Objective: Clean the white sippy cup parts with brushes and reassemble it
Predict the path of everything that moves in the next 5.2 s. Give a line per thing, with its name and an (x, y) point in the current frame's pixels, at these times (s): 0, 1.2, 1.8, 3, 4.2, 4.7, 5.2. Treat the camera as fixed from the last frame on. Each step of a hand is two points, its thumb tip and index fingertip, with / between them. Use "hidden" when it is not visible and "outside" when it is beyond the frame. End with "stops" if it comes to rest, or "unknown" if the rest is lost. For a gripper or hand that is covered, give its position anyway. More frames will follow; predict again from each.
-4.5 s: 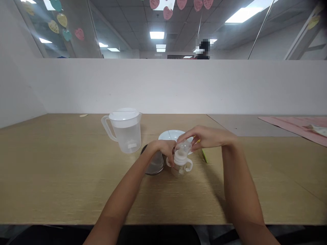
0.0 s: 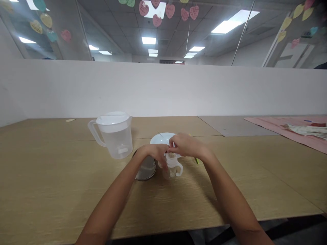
translucent lidded pitcher: (117, 135) (117, 135) (117, 135) (117, 135) (117, 135) (117, 135) (134, 133)
white screw collar ring: (172, 157) (185, 129) (188, 126) (168, 128) (161, 148) stops
clear silicone spout: hidden (187, 125) (191, 123) (173, 123) hidden hidden hidden
thin weighted straw with round top: hidden (167, 152) (162, 138) hidden hidden hidden hidden
left hand: (166, 174)/(170, 162) (172, 157)/(172, 152) (167, 136)/(165, 131) (178, 132)/(175, 125) (151, 131)/(148, 127) unknown
right hand: (170, 152)/(174, 153) (190, 122)/(185, 118) (194, 118)/(189, 117) (169, 126)/(175, 127) (181, 135)/(179, 130) unknown

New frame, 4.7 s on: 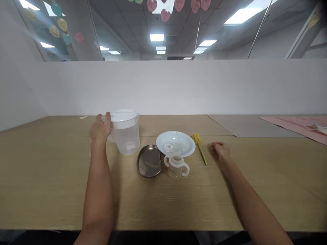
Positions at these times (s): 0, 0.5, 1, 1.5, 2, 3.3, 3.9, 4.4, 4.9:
translucent lidded pitcher: (126, 132) (141, 131) (145, 130) (142, 129) (137, 131) hidden hidden (124, 134) (124, 134)
yellow sponge brush with green handle: (200, 148) (200, 148) (200, 148) (200, 148) (200, 148) (200, 148) (200, 148) (197, 149) (198, 137)

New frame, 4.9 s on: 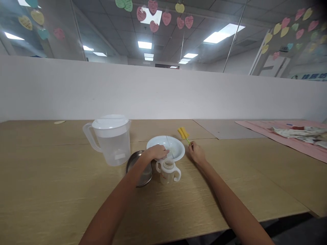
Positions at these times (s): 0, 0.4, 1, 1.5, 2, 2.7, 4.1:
yellow sponge brush with green handle: (188, 140) (180, 139) (184, 142) (185, 140) (178, 143) stops
thin weighted straw with round top: hidden (165, 137) (168, 137) (169, 136) (165, 128) (161, 131) hidden
left hand: (168, 152)/(165, 158) (165, 139)/(167, 136) (170, 132)/(172, 132) (171, 134)/(171, 135) (164, 127)/(167, 126) (162, 126)/(164, 124) (162, 155)/(159, 155)
right hand: (190, 145)/(190, 147) (183, 146)/(181, 143) (186, 147)/(182, 145) (188, 146)/(185, 144) (180, 147)/(178, 143) (182, 146)/(178, 145) (184, 147)/(182, 146)

